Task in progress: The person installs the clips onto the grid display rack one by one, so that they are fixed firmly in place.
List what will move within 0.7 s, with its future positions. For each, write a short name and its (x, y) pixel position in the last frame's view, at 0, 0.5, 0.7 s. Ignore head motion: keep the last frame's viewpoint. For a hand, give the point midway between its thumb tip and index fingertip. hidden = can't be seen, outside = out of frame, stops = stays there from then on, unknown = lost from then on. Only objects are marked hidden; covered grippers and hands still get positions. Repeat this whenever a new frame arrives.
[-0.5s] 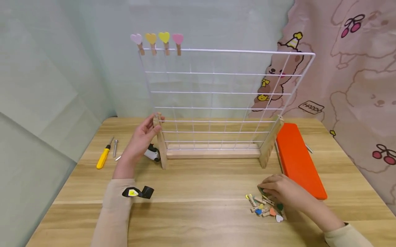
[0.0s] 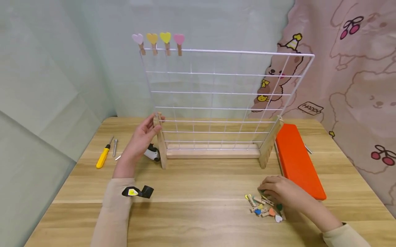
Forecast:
dark green heart clip: (262, 191) (239, 156) (226, 116)
right hand: (255, 193) (231, 155) (218, 115)

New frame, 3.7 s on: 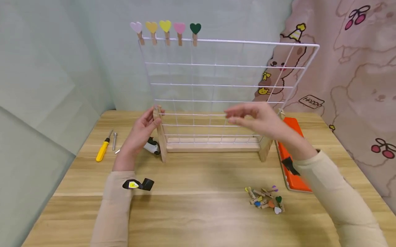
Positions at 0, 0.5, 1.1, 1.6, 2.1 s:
yellow heart clip: (248, 191) (248, 191) (246, 193) (246, 185) (240, 148)
right hand: (222, 118) (241, 194) (237, 197) (239, 188) (233, 150)

